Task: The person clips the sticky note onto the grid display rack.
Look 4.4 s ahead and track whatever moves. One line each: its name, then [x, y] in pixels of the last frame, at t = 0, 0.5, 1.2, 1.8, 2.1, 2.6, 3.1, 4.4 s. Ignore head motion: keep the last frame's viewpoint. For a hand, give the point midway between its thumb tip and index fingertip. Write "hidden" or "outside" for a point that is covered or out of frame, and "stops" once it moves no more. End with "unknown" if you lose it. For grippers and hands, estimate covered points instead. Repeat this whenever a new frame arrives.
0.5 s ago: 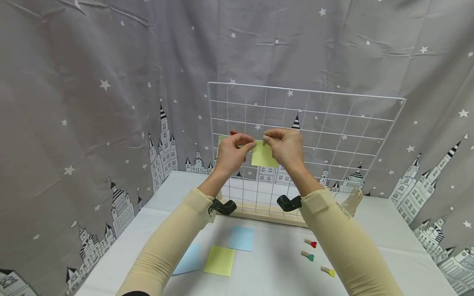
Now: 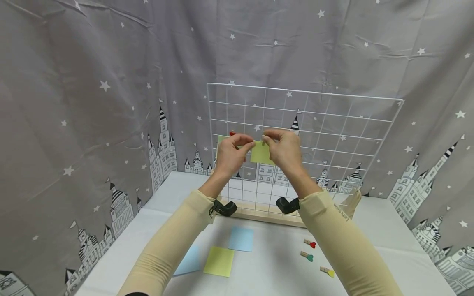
left hand: [246, 142] [245, 143] [243, 146] [239, 152] [236, 153] [229, 158] [222, 163] [218, 188]
right hand: [254, 135] [255, 135] [258, 135] [268, 141] [274, 144] [282, 153] [289, 161] [305, 186]

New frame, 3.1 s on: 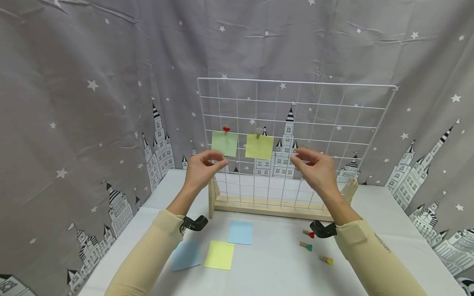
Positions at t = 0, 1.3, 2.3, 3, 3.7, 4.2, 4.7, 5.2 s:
left hand: [217, 159] [215, 184] [216, 202] [225, 213] [227, 217] [227, 220] stops
right hand: [284, 154] [301, 179] [307, 196] [312, 219] [316, 239] [315, 248] [317, 255] [318, 260]

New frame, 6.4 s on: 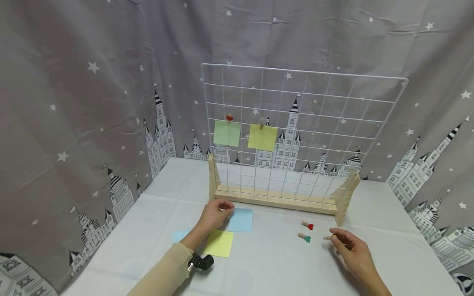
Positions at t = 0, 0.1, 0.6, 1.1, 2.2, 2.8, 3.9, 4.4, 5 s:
blue sticky note: [240, 220] [241, 219] [243, 214] [248, 206] [263, 191] [271, 183] [285, 175] [290, 168] [294, 156]
wooden clip with yellow heart: [329, 238] [328, 237] [333, 233] [331, 225] [333, 205] [331, 193] [320, 166] [315, 151] [310, 135]
left hand: [225, 209] [225, 208] [227, 202] [232, 194] [247, 177] [254, 169] [268, 160] [272, 153] [276, 142]
right hand: [321, 232] [321, 232] [324, 225] [323, 219] [325, 200] [322, 190] [311, 164] [306, 148] [301, 131]

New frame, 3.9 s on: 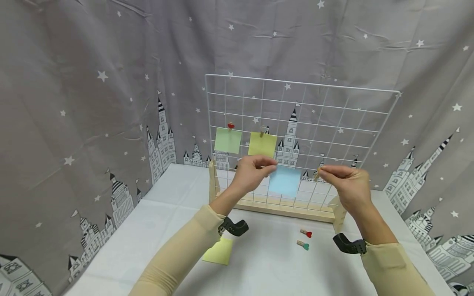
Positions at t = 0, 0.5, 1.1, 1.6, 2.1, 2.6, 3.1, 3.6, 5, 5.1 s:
blue sticky note: [284, 181] [289, 174] [293, 163] [294, 159] [295, 158] [296, 156] [296, 154] stops
wooden clip with yellow heart: [318, 173] [313, 158] [308, 142] [304, 137] [302, 136] [299, 137] stops
left hand: [268, 166] [272, 159] [276, 149] [277, 145] [277, 144] stops
right hand: [310, 170] [304, 155] [299, 138] [295, 132] [294, 130] [291, 130] stops

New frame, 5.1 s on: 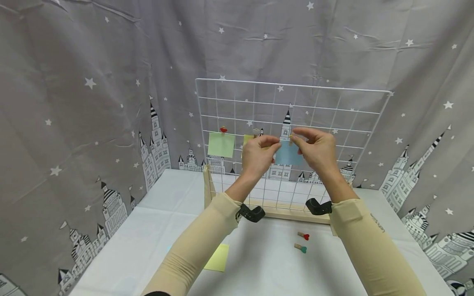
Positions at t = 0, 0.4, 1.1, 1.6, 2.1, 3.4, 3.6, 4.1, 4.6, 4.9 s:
left hand: [271, 143] [271, 144] [270, 148] [263, 152] [253, 158] [223, 184] [218, 188] [204, 193] [192, 203] [190, 209]
right hand: [283, 134] [284, 135] [289, 137] [292, 142] [294, 149] [304, 181] [307, 186] [311, 197] [307, 205] [304, 209]

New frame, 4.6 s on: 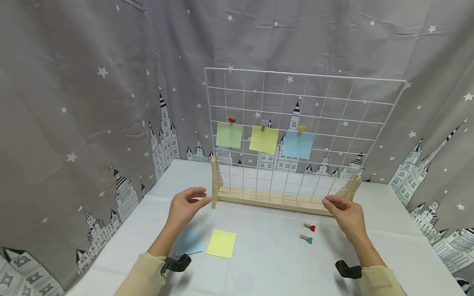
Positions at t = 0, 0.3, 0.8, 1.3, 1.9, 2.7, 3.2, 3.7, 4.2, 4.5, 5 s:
blue sticky note: [190, 241] [190, 241] [190, 241] [190, 241] [190, 241] [191, 239] [190, 240] [187, 238] [191, 229] [195, 221] [215, 206]
wooden clip with red heart: [310, 227] [310, 227] [310, 227] [310, 227] [310, 227] [309, 225] [309, 226] [310, 223] [315, 219] [316, 216] [324, 211]
left hand: [200, 193] [198, 199] [190, 209] [181, 216] [174, 226] [172, 232] [175, 228] [175, 224] [175, 218] [179, 208] [197, 195]
right hand: [314, 198] [311, 202] [307, 209] [306, 214] [304, 221] [304, 226] [303, 227] [305, 222] [308, 218] [311, 216] [316, 211]

